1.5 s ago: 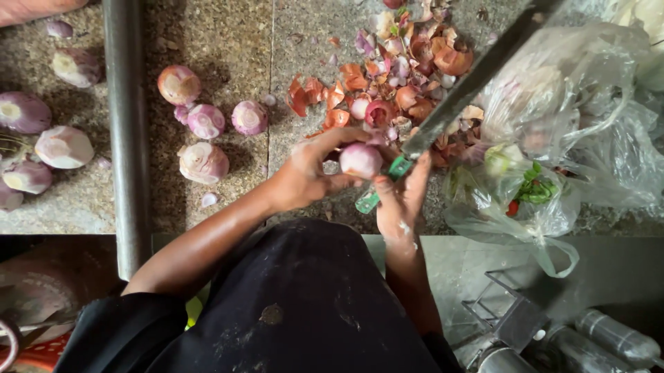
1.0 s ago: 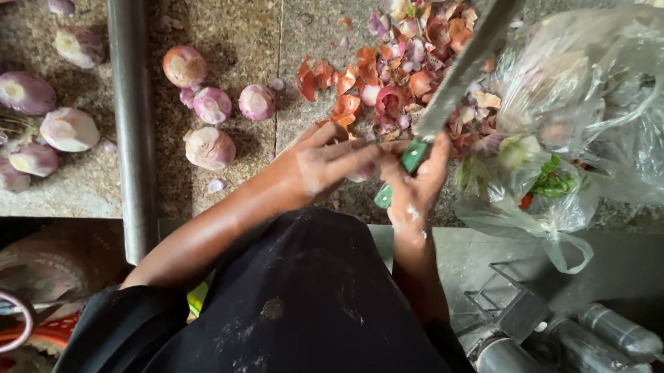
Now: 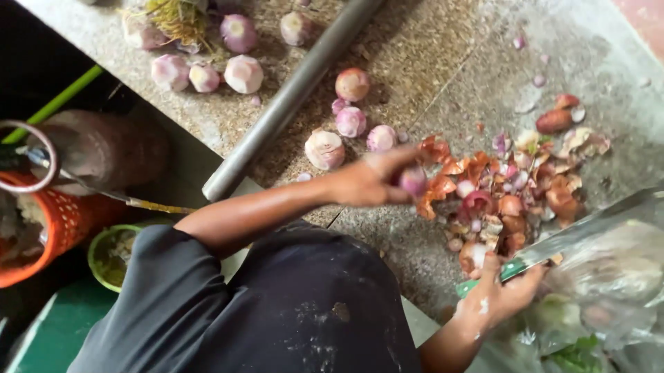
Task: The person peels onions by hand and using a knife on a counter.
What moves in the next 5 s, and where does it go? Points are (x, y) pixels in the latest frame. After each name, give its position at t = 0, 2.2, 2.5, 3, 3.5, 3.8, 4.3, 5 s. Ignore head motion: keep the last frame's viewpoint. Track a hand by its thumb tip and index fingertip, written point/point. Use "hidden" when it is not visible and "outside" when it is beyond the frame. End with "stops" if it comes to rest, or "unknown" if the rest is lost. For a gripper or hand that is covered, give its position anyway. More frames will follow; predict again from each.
green-handled knife: (560, 240) (433, 215) (476, 206) (480, 205) (464, 206) (443, 230) (435, 237) (492, 230)
peeled purple onion: (412, 181) (292, 56) stops
large pale red onion: hidden hidden (448, 173) (453, 216) (451, 212) (457, 208) (445, 202) (458, 221)
pile of onion peels: (503, 192) (503, 192) (520, 225) (572, 250) stops
left hand: (409, 198)/(429, 159) (403, 2)/outside (436, 190)/(469, 152) (438, 233)/(470, 203) (442, 229)/(470, 201) (445, 224)/(468, 192) (429, 221)/(458, 189) (438, 233)/(477, 203)
right hand: (488, 253)/(518, 248) (437, 266)/(448, 261) (452, 242)/(465, 240) (443, 246)/(460, 240) (431, 246)/(441, 242) (415, 272)/(426, 269) (410, 276)/(420, 277) (444, 274)/(456, 272)

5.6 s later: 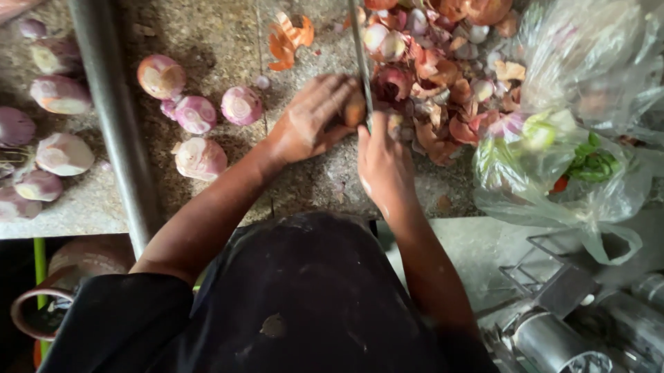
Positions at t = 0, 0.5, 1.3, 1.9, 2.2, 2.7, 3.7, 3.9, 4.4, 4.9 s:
green-handled knife: (362, 67) (361, 143) (311, 89) (430, 77) (315, 89) (370, 89) (304, 88) (372, 91) (357, 112) (398, 99)
large pale red onion: (350, 106) (336, 105) (314, 119) (317, 146) (318, 121) (320, 126) (313, 115) (309, 124) (313, 136) (316, 144)
left hand: (351, 131)/(351, 81) (354, 130)/(333, 77) (330, 133)/(333, 117) (309, 141)/(330, 124) (323, 133)/(325, 108) (321, 137)/(306, 119) (323, 132)/(295, 115) (314, 133)/(291, 118) (325, 152)/(295, 122) (324, 162)/(290, 131)
right hand: (361, 127)/(371, 120) (364, 197)/(376, 187) (369, 167)/(369, 139) (412, 136)/(419, 107) (375, 158)/(377, 135) (390, 146)/(387, 133) (361, 159)/(368, 133) (389, 144)/(389, 119) (383, 156)/(379, 128) (394, 145)/(399, 117)

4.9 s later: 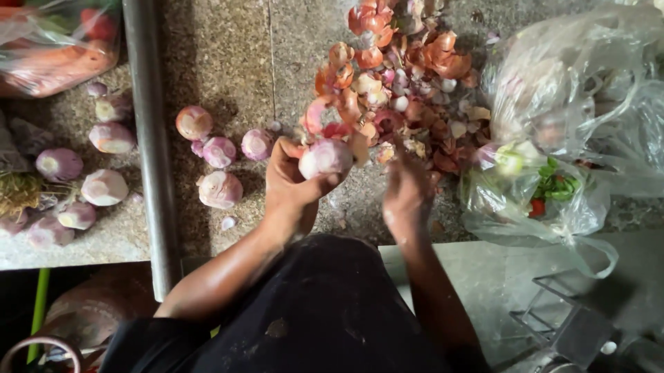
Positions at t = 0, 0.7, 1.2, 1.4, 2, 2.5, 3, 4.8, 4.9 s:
green-handled knife: (392, 130) (401, 121) (389, 127) (385, 132) (410, 97) (416, 62) hidden (397, 98) (411, 90)
large pale red onion: (326, 161) (332, 152) (323, 148) (321, 141) (344, 156) (336, 170) hidden (238, 53) (238, 53)
pile of onion peels: (403, 93) (403, 93) (403, 93) (403, 93) (403, 93) (403, 93) (403, 93) (420, 58) (416, 65)
left hand: (333, 175)/(305, 151) (326, 158)/(324, 132) (321, 163)/(313, 140) (314, 154)/(306, 134) (331, 167)/(346, 137) (333, 192)/(339, 160) (237, 73)/(217, 45) (251, 49)/outside (310, 83)/(297, 40)
right hand: (390, 168)/(393, 144) (403, 163)/(408, 143) (386, 162)/(393, 138) (393, 174)/(399, 151) (382, 183)/(396, 149) (364, 172)/(384, 150) (388, 173)/(383, 154) (396, 178)/(405, 160) (386, 173)/(398, 152)

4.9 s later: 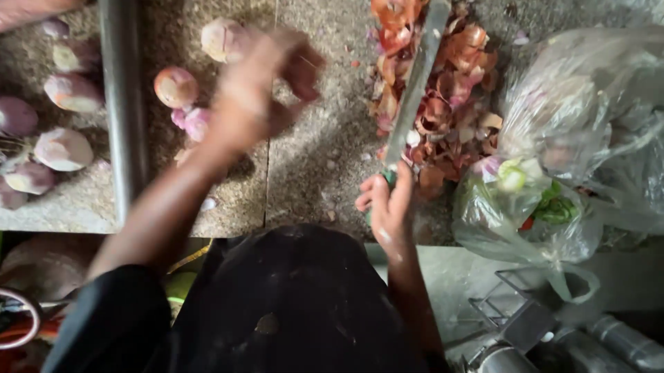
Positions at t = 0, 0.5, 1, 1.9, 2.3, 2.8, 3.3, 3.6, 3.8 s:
green-handled knife: (412, 98) (351, 89) (351, 146) (368, 115) (348, 93) (351, 91) (350, 156) (347, 152) (349, 160)
small red onion: (301, 75) (337, 123) (328, 117) (328, 115) (333, 122) (338, 123) (329, 114) (321, 111) (315, 118)
left hand: (305, 86)/(296, 40) (338, 141)/(338, 98) (334, 139)/(329, 93) (334, 143)/(328, 93) (333, 145)/(333, 99) (338, 141)/(335, 98) (335, 131)/(322, 89) (335, 118)/(319, 93) (317, 123)/(319, 89)
right hand: (377, 183)/(391, 161) (349, 152)/(360, 136) (353, 206)/(362, 195) (368, 184)/(381, 167) (345, 163)/(356, 151) (347, 156)/(355, 149) (351, 207)/(361, 200) (351, 205)/(361, 196) (351, 204)/(361, 191)

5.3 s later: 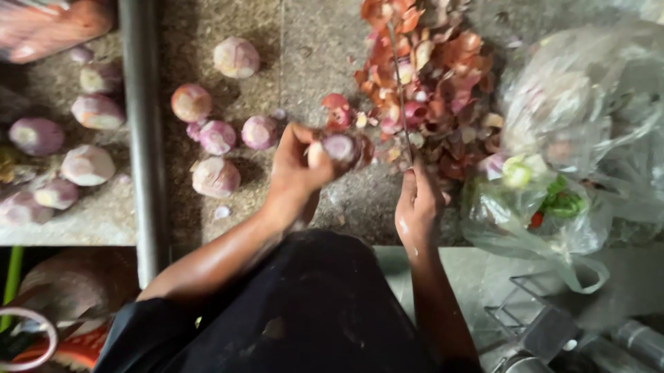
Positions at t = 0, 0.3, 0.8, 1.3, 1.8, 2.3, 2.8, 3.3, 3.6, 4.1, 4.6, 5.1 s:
green-handled knife: (400, 98) (374, 131) (370, 141) (395, 133) (405, 129) (409, 126) (339, 121) (418, 123) (328, 123) (327, 119) (426, 95) (436, 85)
small red onion: (335, 151) (339, 149) (344, 151) (345, 152) (336, 155) (336, 162) (343, 149) (334, 130) (341, 145) (340, 140) (344, 157) (351, 183)
left hand: (338, 164)/(316, 140) (347, 162)/(324, 142) (351, 166)/(335, 138) (350, 165)/(325, 140) (347, 169)/(318, 140) (343, 174)/(316, 144) (348, 165)/(323, 139) (335, 156)/(326, 112) (346, 161)/(328, 136) (337, 155)/(321, 129) (343, 177)/(328, 144) (346, 205)/(347, 150)
right hand: (406, 174)/(410, 155) (390, 177)/(395, 156) (393, 178)/(395, 160) (395, 175)/(403, 155) (399, 176)/(408, 158) (407, 169)/(415, 147) (378, 187)/(386, 164) (405, 181)/(417, 162) (381, 185)/(390, 166) (375, 185)/(384, 166) (409, 180)/(421, 164) (398, 160)/(419, 133)

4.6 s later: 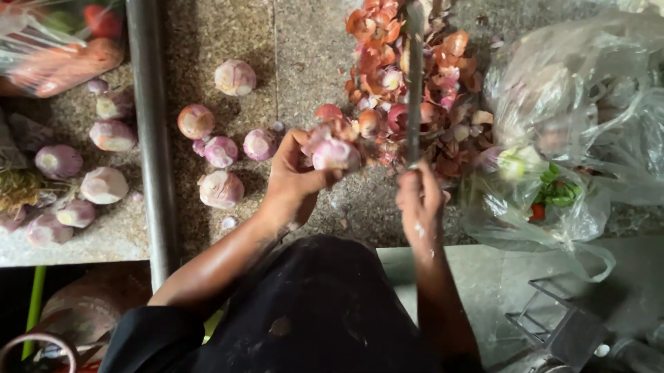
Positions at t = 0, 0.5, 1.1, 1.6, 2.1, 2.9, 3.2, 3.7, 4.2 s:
green-handled knife: (414, 93) (418, 81) (419, 91) (440, 92) (413, 101) (305, 142) (350, 155) (318, 147) (317, 151)
small red onion: (335, 156) (344, 180) (344, 172) (338, 179) (329, 163) (331, 158) (328, 165) stops
left hand: (336, 175)/(319, 145) (340, 203)/(338, 149) (333, 193)/(343, 145) (327, 201)/(341, 156) (323, 165)/(340, 148) (334, 179)/(336, 157) (332, 179)/(336, 156) (337, 179)/(330, 160) (341, 181)/(331, 160)
right hand: (405, 177)/(415, 160) (389, 156)/(407, 129) (384, 174)/(403, 149) (384, 164)/(410, 145) (375, 181)/(395, 149) (365, 198)/(367, 175) (389, 183)/(391, 161) (383, 198)/(381, 183) (379, 203)/(379, 187)

